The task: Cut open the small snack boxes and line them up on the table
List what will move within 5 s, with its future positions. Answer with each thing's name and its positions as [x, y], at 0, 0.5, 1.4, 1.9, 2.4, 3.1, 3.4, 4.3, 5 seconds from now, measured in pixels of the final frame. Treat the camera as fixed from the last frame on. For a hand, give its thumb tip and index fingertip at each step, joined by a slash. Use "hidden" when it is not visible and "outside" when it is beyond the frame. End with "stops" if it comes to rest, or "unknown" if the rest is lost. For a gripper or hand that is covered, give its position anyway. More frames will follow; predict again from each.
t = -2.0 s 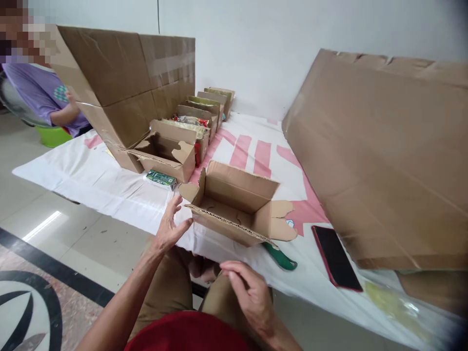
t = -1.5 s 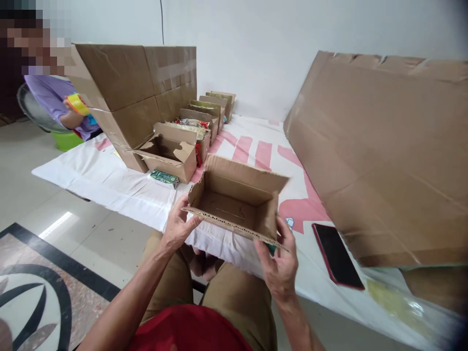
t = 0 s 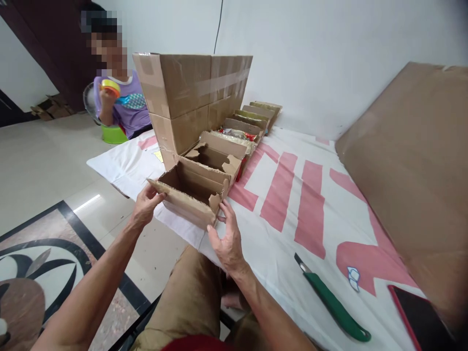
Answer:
empty open cardboard box: [190, 193] [187, 191] [182, 191] [179, 190] stops
smartphone in red case: [423, 320] [423, 320] [423, 320] [423, 320] [423, 320] [423, 320] [423, 320] [419, 333] outside
left hand: [166, 194]/[163, 182] [167, 195]/[161, 181] [163, 190]/[157, 178] [194, 258]/[196, 241] [302, 312]/[307, 294] [284, 312]/[298, 297] [287, 314]/[300, 297] outside outside
right hand: [210, 227]/[218, 203] [207, 230]/[216, 205] [200, 232]/[208, 206] [258, 252]/[254, 237] [256, 237]/[250, 230] [245, 237]/[248, 228] [246, 237]/[250, 228] outside outside

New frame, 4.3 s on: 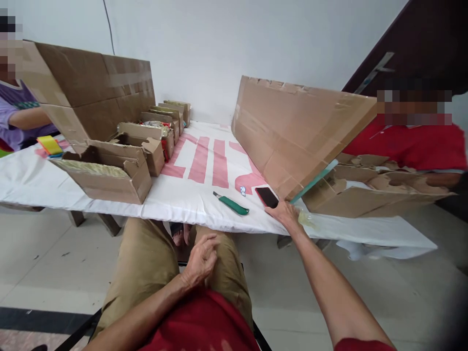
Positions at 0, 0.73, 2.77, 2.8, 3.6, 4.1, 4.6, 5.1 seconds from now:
smartphone in red case: [268, 198] [199, 224] [207, 268] [208, 264] [223, 240] [232, 235] [227, 227] [218, 215]
left hand: [213, 252]/[220, 244] [173, 232]/[185, 224] [169, 275]/[191, 284] [170, 275]/[191, 284] [207, 226]/[220, 228] [219, 211]/[227, 213] [216, 207]/[226, 208] [206, 199]/[217, 197]
right hand: [266, 206]/[272, 202] [199, 266]/[218, 233] unknown

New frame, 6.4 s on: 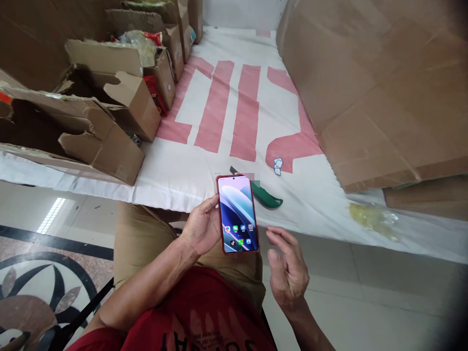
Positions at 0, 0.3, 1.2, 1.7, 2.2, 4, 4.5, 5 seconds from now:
empty open cardboard box: [69, 139] [69, 139] [69, 139] [69, 139] [69, 139] [69, 139] [87, 139] [84, 142]
smartphone in red case: [238, 214] [258, 216] [285, 199] [283, 206] [323, 210] hidden hidden hidden
left hand: [221, 195]/[233, 197] [240, 196]/[257, 198] [261, 190]/[273, 194] [262, 188]/[279, 192] [296, 186]/[313, 194] [12, 176]/[14, 172] [59, 162]/[41, 146] [58, 166]/[52, 162]
right hand: [270, 251]/[265, 232] [264, 232]/[258, 211] [257, 234]/[256, 199] [311, 239]/[298, 228] [333, 237]/[311, 230] [213, 193]/[214, 189] [131, 179]/[136, 149] [135, 177]/[138, 151]

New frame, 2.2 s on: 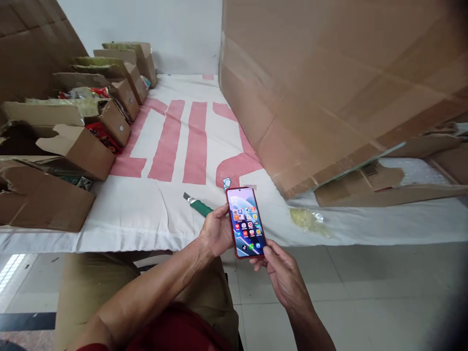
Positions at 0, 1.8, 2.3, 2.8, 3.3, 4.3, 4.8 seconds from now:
empty open cardboard box: [40, 195] [40, 195] [17, 188] [11, 194] [6, 188] outside [18, 140]
left hand: [232, 202]/[245, 207] outside outside outside outside [20, 208]/outside [57, 164]/[30, 159]
right hand: [262, 245]/[252, 241] [158, 223]/[164, 217] [74, 222]/[81, 189] [77, 219]/[81, 191] [80, 219]/[76, 193] [73, 212]/[77, 186] [82, 159]/[96, 157]

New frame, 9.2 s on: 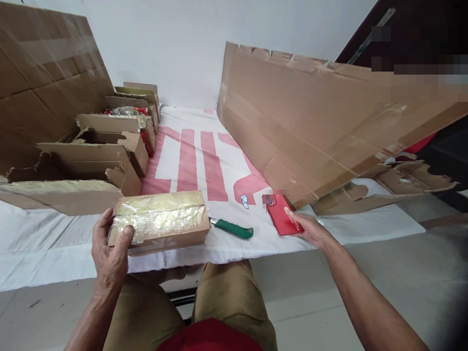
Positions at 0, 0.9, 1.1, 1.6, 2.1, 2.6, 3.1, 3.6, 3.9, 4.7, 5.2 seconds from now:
smartphone in red case: [282, 214] [266, 210] stops
cardboard box with yellow tape: [161, 221] [164, 219] [166, 219] [169, 217] [160, 221] [164, 219] [165, 220] [171, 215] [170, 219] [168, 225] [161, 231]
green utility knife: [232, 228] [232, 228] [230, 226] [240, 201] [162, 208] [173, 208] [177, 209] [218, 209] [237, 210] [224, 242] [224, 242]
left hand: [129, 223]/[110, 209] [129, 224]/[113, 210] [115, 224]/[110, 205] [137, 225]/[134, 195] [137, 227]/[138, 198] [135, 228]/[138, 201] [149, 220]/[157, 201] [147, 222]/[154, 203] [150, 220]/[153, 208] [138, 239]/[146, 234] [132, 265]/[146, 253]
right hand: [284, 210]/[280, 215] [251, 220]/[249, 213] [230, 230]/[230, 221] [233, 208]/[233, 197] [162, 209]/[165, 209] [179, 209]/[190, 213] [181, 211]/[187, 211] unknown

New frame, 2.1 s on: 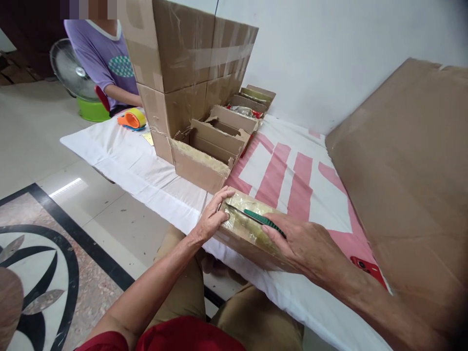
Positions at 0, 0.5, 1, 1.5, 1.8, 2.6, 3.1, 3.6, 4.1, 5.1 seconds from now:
cardboard box with yellow tape: [252, 229] [258, 231] [264, 234] [272, 234] [280, 241] [294, 253] [276, 251] [266, 239] [272, 244] [300, 247]
green utility knife: [260, 219] [269, 226] [274, 229] [311, 257] [331, 273] [332, 311] stops
purple tissue pack: hidden hidden hidden hidden hidden [249, 222] [249, 222] [249, 222] [242, 220] [334, 268]
left hand: [225, 218]/[234, 194] [223, 218]/[233, 197] [241, 221]/[252, 208] [238, 221]/[248, 208] [247, 224]/[252, 214] [242, 237]/[253, 240] [219, 250]/[235, 250] [219, 249]/[234, 251] [217, 250]/[234, 252] [239, 260]/[244, 234]
right hand: [267, 223]/[260, 221] [282, 233]/[288, 243] [281, 236]/[283, 239] unknown

